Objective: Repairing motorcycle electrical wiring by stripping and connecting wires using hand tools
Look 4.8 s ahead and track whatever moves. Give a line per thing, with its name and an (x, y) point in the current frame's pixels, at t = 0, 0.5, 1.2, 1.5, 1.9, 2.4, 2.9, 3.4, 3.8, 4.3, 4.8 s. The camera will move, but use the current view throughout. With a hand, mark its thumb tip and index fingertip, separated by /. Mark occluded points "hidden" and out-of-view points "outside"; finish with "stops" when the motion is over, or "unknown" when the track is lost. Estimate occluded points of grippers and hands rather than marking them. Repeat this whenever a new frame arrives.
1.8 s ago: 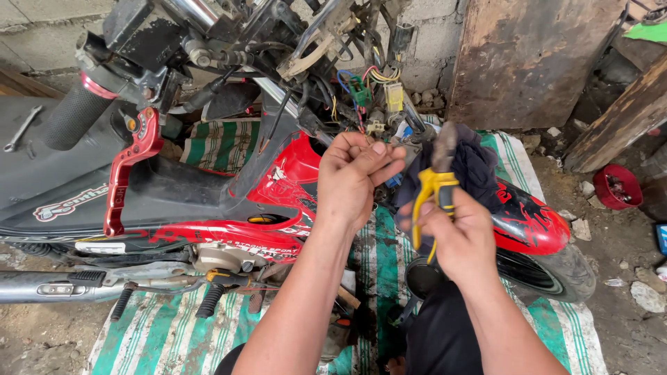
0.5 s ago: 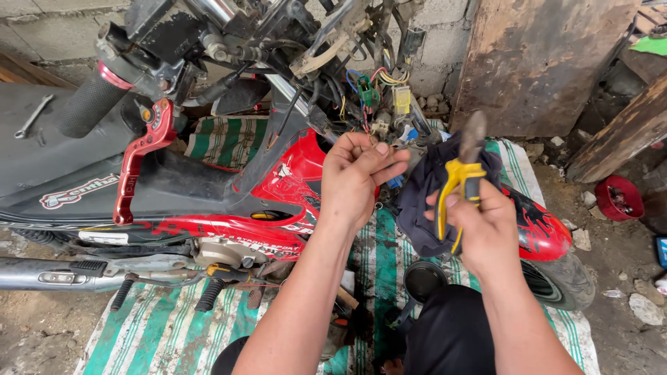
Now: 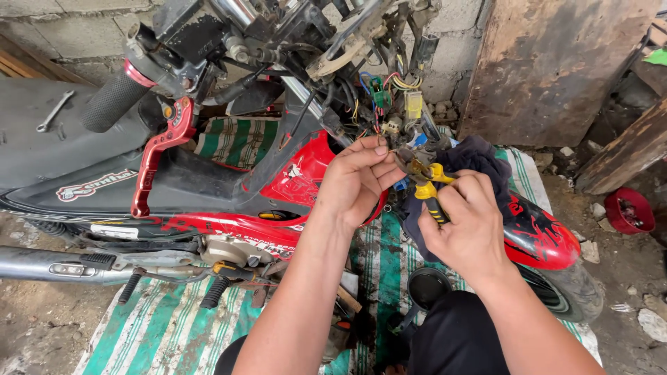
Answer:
yellow-handled cutting pliers: (427, 184) (426, 182) (436, 185) (447, 185) (442, 186) (433, 139) (428, 129) (437, 131) (448, 145) (443, 151) (451, 142)
wire bundle with plastic connectors: (382, 127) (380, 126) (377, 127) (378, 120) (377, 119) (373, 110) (376, 112) (375, 109) (380, 106) (390, 106) (387, 105)
left hand: (383, 150)/(381, 143) (381, 151)/(381, 142) (380, 145)/(375, 143) (379, 140)/(367, 138) (389, 148)/(389, 139) (370, 133)/(370, 126) (371, 138)/(367, 127) (372, 134)/(370, 125) (397, 137)/(391, 124) (413, 136)/(388, 132) (382, 129)/(383, 124)
right hand: (428, 198)/(437, 204) (426, 196)/(437, 201) (433, 192)/(437, 191) (434, 205)/(438, 205) (433, 203)/(442, 207) (437, 159)/(448, 159) (445, 144)/(456, 142) (467, 153)/(466, 144) (463, 172)/(471, 163) (451, 178)/(452, 175) (458, 174)/(465, 167)

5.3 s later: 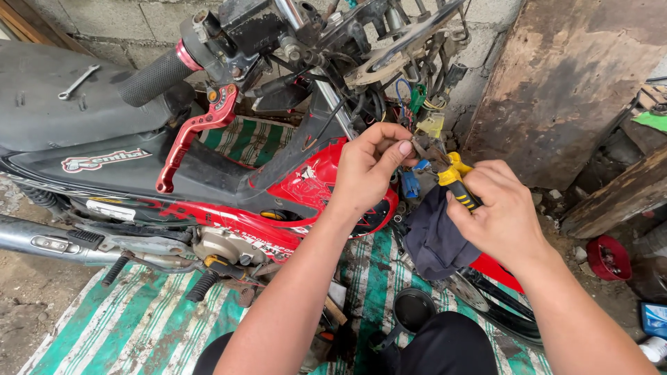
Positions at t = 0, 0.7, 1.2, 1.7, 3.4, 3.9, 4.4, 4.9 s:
yellow-handled cutting pliers: (453, 173) (453, 176) (467, 173) (442, 211) hidden hidden outside (470, 366)
wire bundle with plastic connectors: (414, 123) (412, 126) (410, 122) (409, 132) (417, 132) (408, 136) (411, 131) (414, 128)
left hand: (406, 147)/(409, 138) (423, 158)/(412, 147) (406, 148)/(404, 136) (410, 158)/(412, 155) (410, 154)/(413, 145) (402, 151)/(403, 146) (399, 143)/(406, 144) (402, 129)/(416, 165)
right hand: (456, 199)/(469, 197) (447, 191)/(463, 202) (454, 195)/(473, 204) (414, 239)/(419, 241) unknown

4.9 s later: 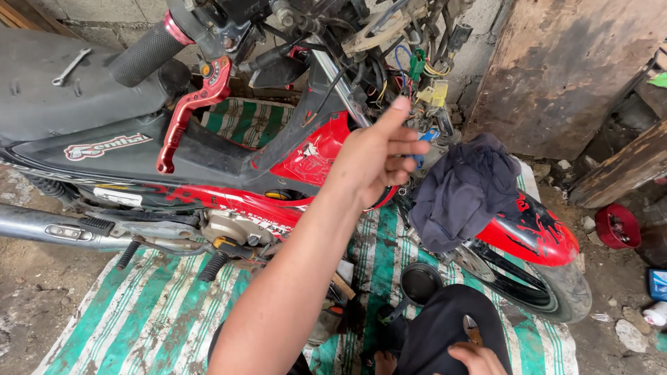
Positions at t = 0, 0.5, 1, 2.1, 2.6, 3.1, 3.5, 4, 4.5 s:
wire bundle with plastic connectors: (413, 99) (399, 116) (404, 104) (398, 94) (412, 90) (414, 83) (414, 103) (446, 77) hidden
left hand: (400, 100)/(416, 138) (381, 154)/(386, 158) (391, 125)/(397, 136) (362, 135)/(365, 109) (403, 100)/(399, 91) (404, 96)/(401, 87) (395, 116)/(398, 104) (427, 98)/(438, 81) unknown
right hand: (432, 371)/(451, 353) (474, 308)/(482, 289) (447, 335)/(452, 323) (471, 225)/(464, 206) (430, 80)/(429, 80) (431, 67)/(427, 74) (443, 97)/(432, 92) (350, 363)/(338, 350) (378, 286)/(366, 231)

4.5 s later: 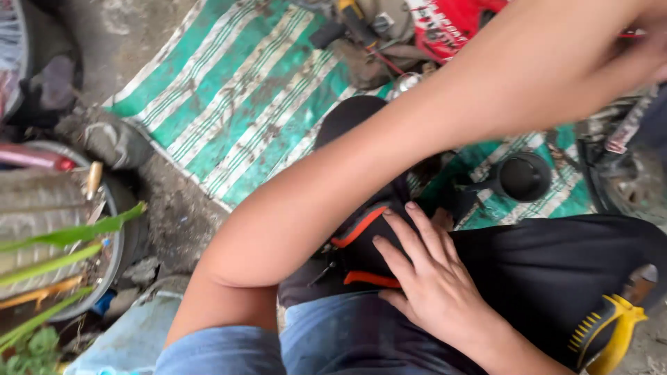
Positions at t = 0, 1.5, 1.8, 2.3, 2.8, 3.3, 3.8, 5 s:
orange-handled wire stripper: (349, 255) (522, 164) (563, 93) (562, 81) (487, 160) (475, 152) stops
wire bundle with plastic connectors: hidden (470, 86) (474, 94) (473, 90) (457, 100) (454, 100) stops
right hand: (386, 293)/(375, 239) (502, 194)/(525, 139) (543, 120)/(524, 86) (544, 109)/(521, 72) (478, 184)/(513, 127) (470, 179)/(503, 124) (476, 179)/(506, 126) (480, 177)/(509, 124)

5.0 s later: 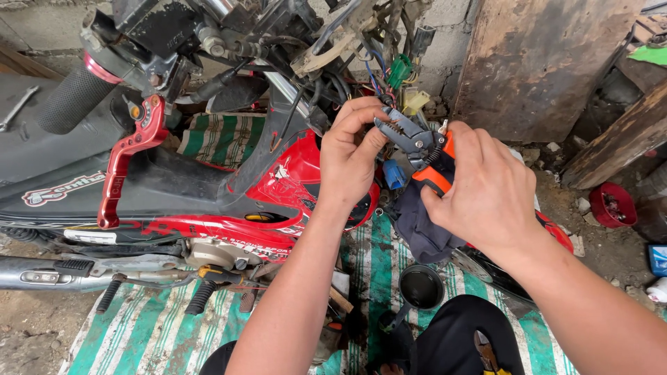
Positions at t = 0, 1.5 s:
orange-handled wire stripper: (429, 152) (444, 146)
left hand: (389, 131)/(389, 120) (404, 127)/(401, 112)
right hand: (437, 182)/(457, 124) (454, 182)/(460, 132)

